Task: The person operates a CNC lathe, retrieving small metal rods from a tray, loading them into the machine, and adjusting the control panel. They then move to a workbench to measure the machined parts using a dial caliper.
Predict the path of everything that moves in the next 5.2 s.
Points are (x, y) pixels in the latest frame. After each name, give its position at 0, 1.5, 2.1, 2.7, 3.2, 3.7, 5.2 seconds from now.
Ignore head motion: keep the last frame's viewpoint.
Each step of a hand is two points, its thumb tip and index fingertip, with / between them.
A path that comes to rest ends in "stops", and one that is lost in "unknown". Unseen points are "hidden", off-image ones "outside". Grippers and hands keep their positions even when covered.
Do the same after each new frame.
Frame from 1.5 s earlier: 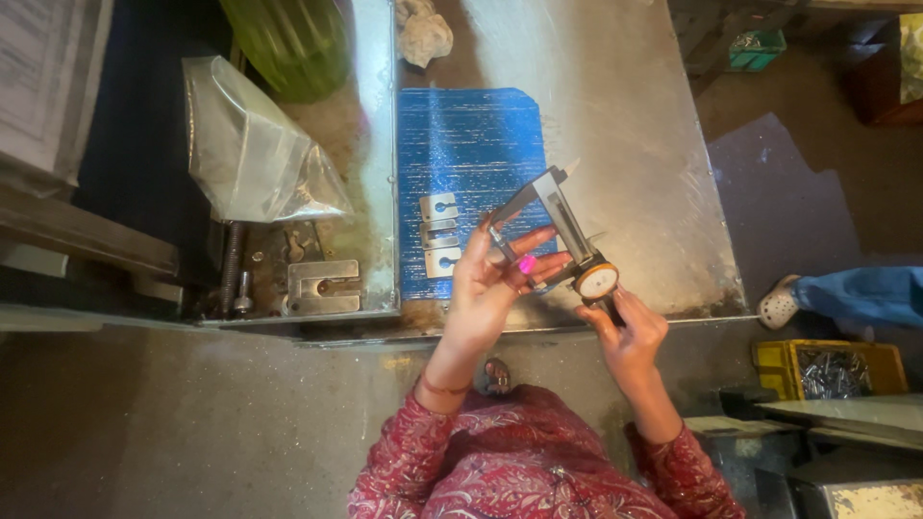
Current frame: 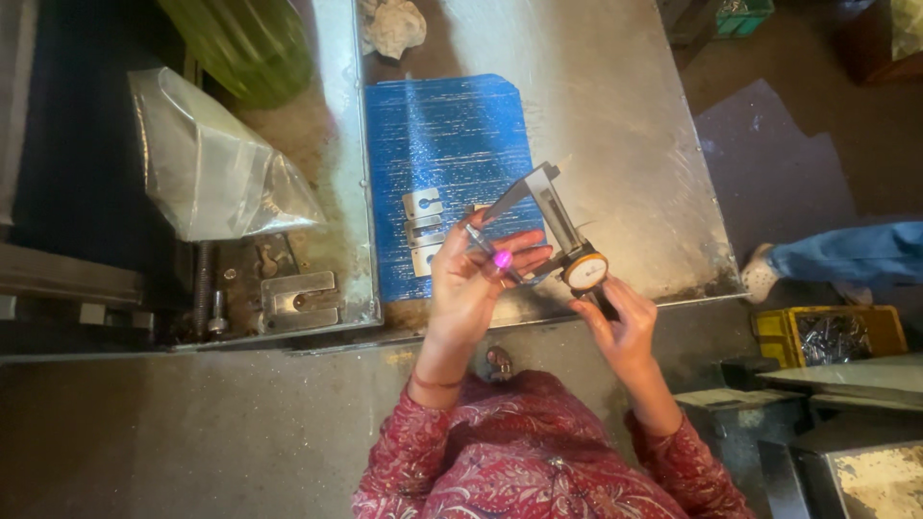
dial caliper: (571, 248) (576, 256) (576, 254) (580, 261) (580, 260) (583, 269) (588, 271)
small metal rod: (490, 251) (500, 257) (498, 256) (503, 262) (506, 260) (512, 269) (511, 269)
left hand: (502, 250)/(494, 206) (513, 262)/(503, 213) (518, 263)/(504, 211) (525, 270)/(512, 224) (525, 269)/(509, 222) (528, 279)/(521, 234) (532, 277)/(525, 237)

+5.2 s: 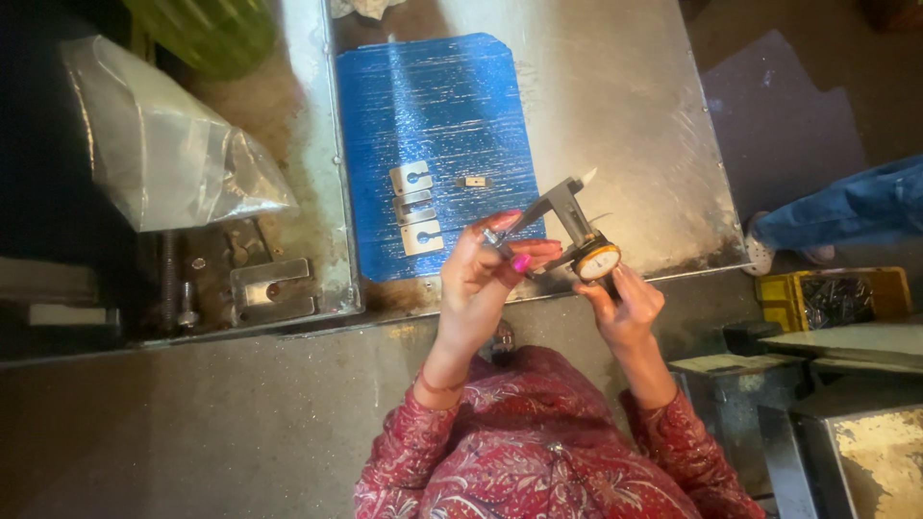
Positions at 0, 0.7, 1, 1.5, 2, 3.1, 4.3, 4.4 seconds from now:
dial caliper: (586, 245) (577, 243) (574, 245) (577, 247) (576, 246) (456, 244) hidden hidden
left hand: (524, 256)/(516, 213) (515, 245)/(506, 204) (509, 246)/(496, 206) (515, 248)/(502, 209) (516, 248)/(502, 210) (401, 280)/(392, 264) unknown
right hand: (576, 281)/(607, 268) (576, 283)/(602, 266) (573, 283)/(597, 266) (569, 280)/(593, 262) (569, 281)/(597, 268) (461, 268)/(477, 247) outside outside

